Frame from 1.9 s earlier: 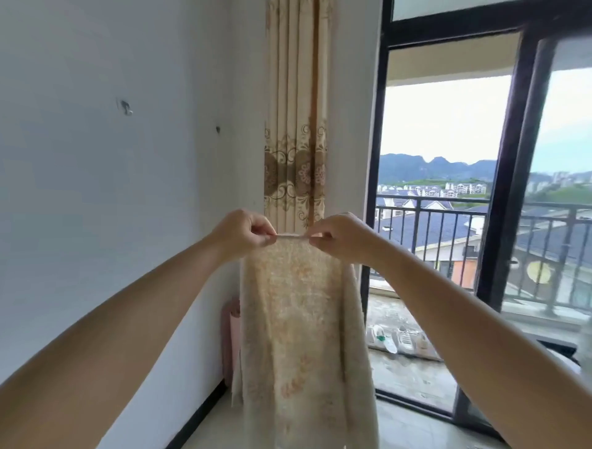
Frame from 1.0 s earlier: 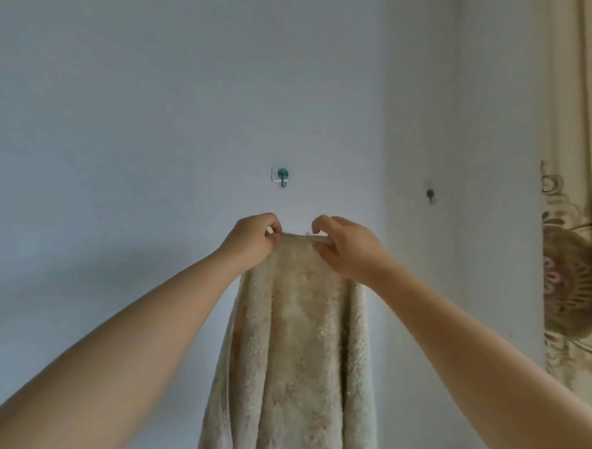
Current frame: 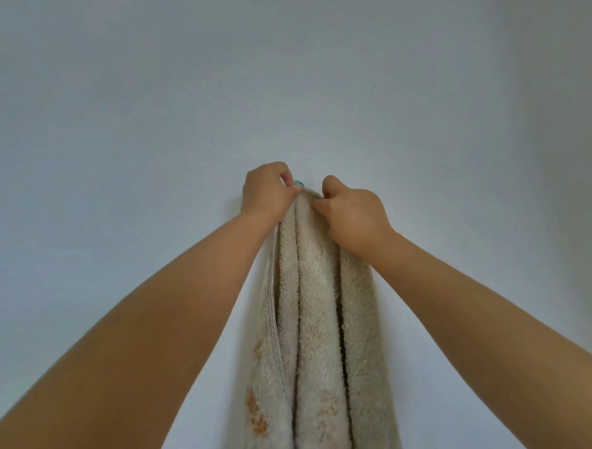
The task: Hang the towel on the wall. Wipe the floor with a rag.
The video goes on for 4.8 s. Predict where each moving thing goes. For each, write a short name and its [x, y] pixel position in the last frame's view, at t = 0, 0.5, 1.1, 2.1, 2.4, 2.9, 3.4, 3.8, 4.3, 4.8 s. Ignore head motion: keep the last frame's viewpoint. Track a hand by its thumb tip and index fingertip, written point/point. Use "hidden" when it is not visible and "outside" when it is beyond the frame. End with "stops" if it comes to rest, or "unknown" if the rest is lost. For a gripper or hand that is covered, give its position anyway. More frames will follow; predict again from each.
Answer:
beige towel: [319, 338] [316, 387] [316, 387] hidden hidden hidden hidden hidden hidden hidden
left hand: [297, 184]/[292, 190] [254, 242]/[267, 257] outside unknown
right hand: [325, 207]/[311, 196] [317, 259]/[312, 261] outside unknown

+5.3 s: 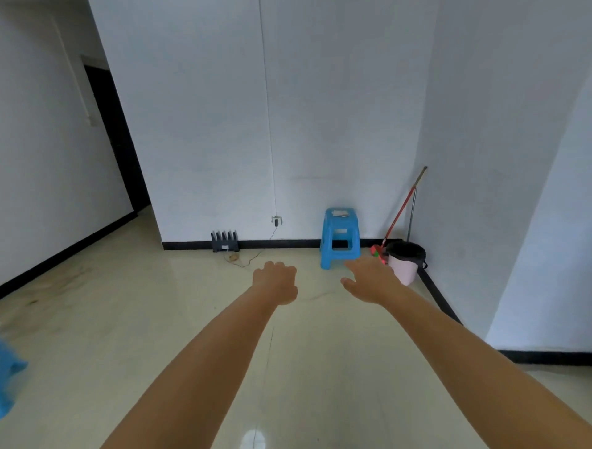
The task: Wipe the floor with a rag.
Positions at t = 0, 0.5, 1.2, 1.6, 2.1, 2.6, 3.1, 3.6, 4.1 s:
left hand: [290, 283]/[291, 269] [308, 206]/[308, 202] [329, 175]/[328, 174] [326, 174]/[325, 174] [328, 193]/[328, 196] [331, 204]/[330, 207] [334, 212]/[333, 214] [332, 210]/[332, 212] [338, 212]/[338, 214]
right hand: [340, 277]/[344, 262] [333, 207]/[334, 202] [347, 172]/[348, 171] [344, 174]/[345, 174] [347, 197]/[348, 201] [343, 206]/[344, 209] stops

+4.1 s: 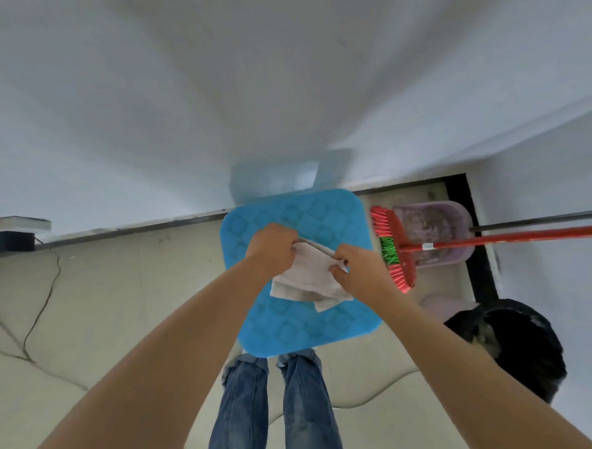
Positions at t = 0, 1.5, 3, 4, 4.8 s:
small white rag: [310, 275] outside hidden hidden outside

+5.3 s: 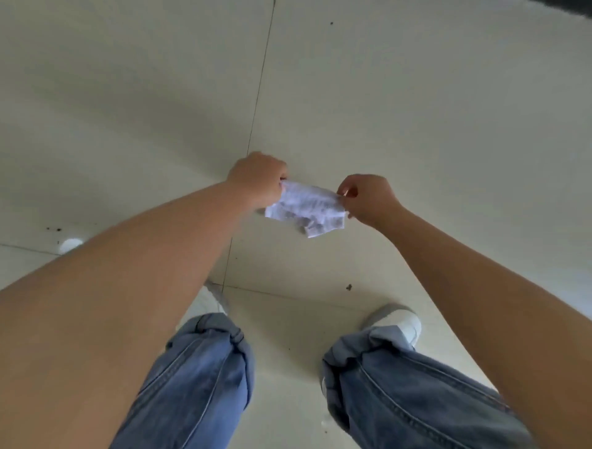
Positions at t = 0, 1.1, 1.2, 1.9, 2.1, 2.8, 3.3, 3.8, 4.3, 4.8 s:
small white rag: [308, 206] [379, 88] [383, 69] [339, 140] [388, 104] [355, 134] [366, 158] [423, 238] [368, 142] [459, 180]
left hand: [273, 175]/[273, 178] [371, 96]/[376, 62] [375, 73]/[381, 39] [309, 145]/[304, 145] [363, 106]/[357, 105] [325, 140]/[317, 142] [347, 149]/[336, 149] [389, 237]/[375, 235] [334, 143]/[325, 137] [427, 180]/[413, 174]
right hand: [347, 193]/[337, 192] [385, 105]/[381, 96] [389, 87]/[388, 75] [352, 180]/[356, 168] [399, 122]/[406, 96] [368, 150]/[370, 125] [377, 186]/[379, 155] [419, 255]/[425, 268] [383, 171]/[389, 141] [458, 199]/[474, 183]

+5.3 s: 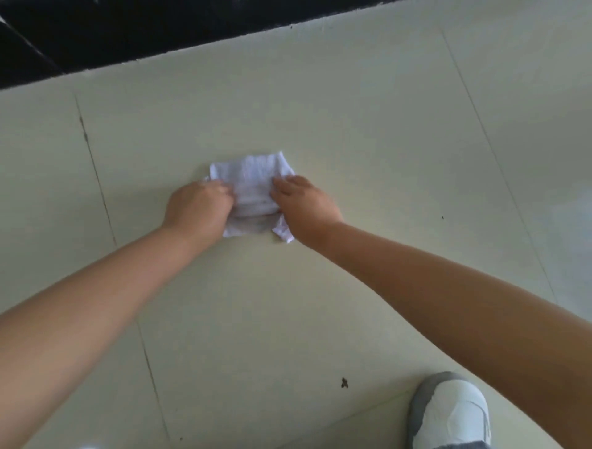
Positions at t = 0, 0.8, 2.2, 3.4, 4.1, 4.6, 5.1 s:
small white rag: [252, 194] [434, 305] [439, 127] [503, 216] [249, 252] [448, 277] [453, 279]
left hand: [221, 208]/[221, 213] [396, 335]/[390, 315] [427, 139]/[415, 126] [489, 206]/[479, 204] [218, 283]/[218, 274] [430, 298]/[414, 313] [421, 277]/[418, 263]
right hand: [282, 210]/[274, 186] [473, 330]/[457, 316] [460, 124]/[444, 127] [524, 212]/[508, 210] [267, 241]/[246, 234] [487, 289]/[469, 285] [483, 266]/[457, 262]

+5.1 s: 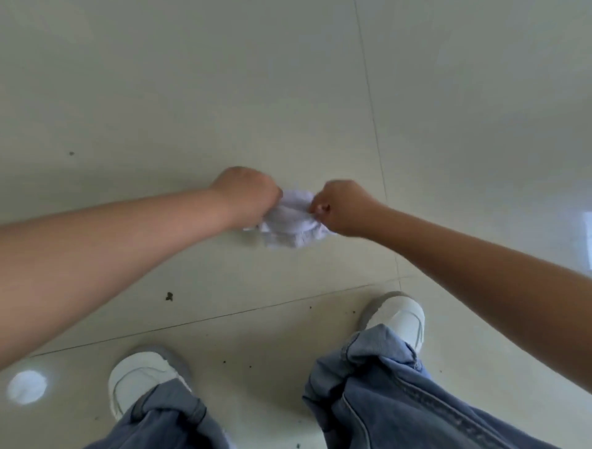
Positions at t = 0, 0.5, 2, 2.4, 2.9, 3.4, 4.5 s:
small white rag: [292, 218] [110, 125] [373, 178] [380, 194] [334, 158] [385, 212] [502, 154]
left hand: [259, 209]/[267, 199] [48, 108]/[64, 106] [345, 165]/[349, 158] [326, 203]/[331, 201] [298, 154]/[305, 142] [372, 191]/[379, 174] [490, 162]/[463, 171]
right hand: [316, 207]/[303, 204] [142, 126]/[133, 112] [402, 193]/[392, 192] [399, 226]/[389, 203] [360, 178]/[353, 162] [410, 225]/[404, 223] [520, 181]/[513, 168]

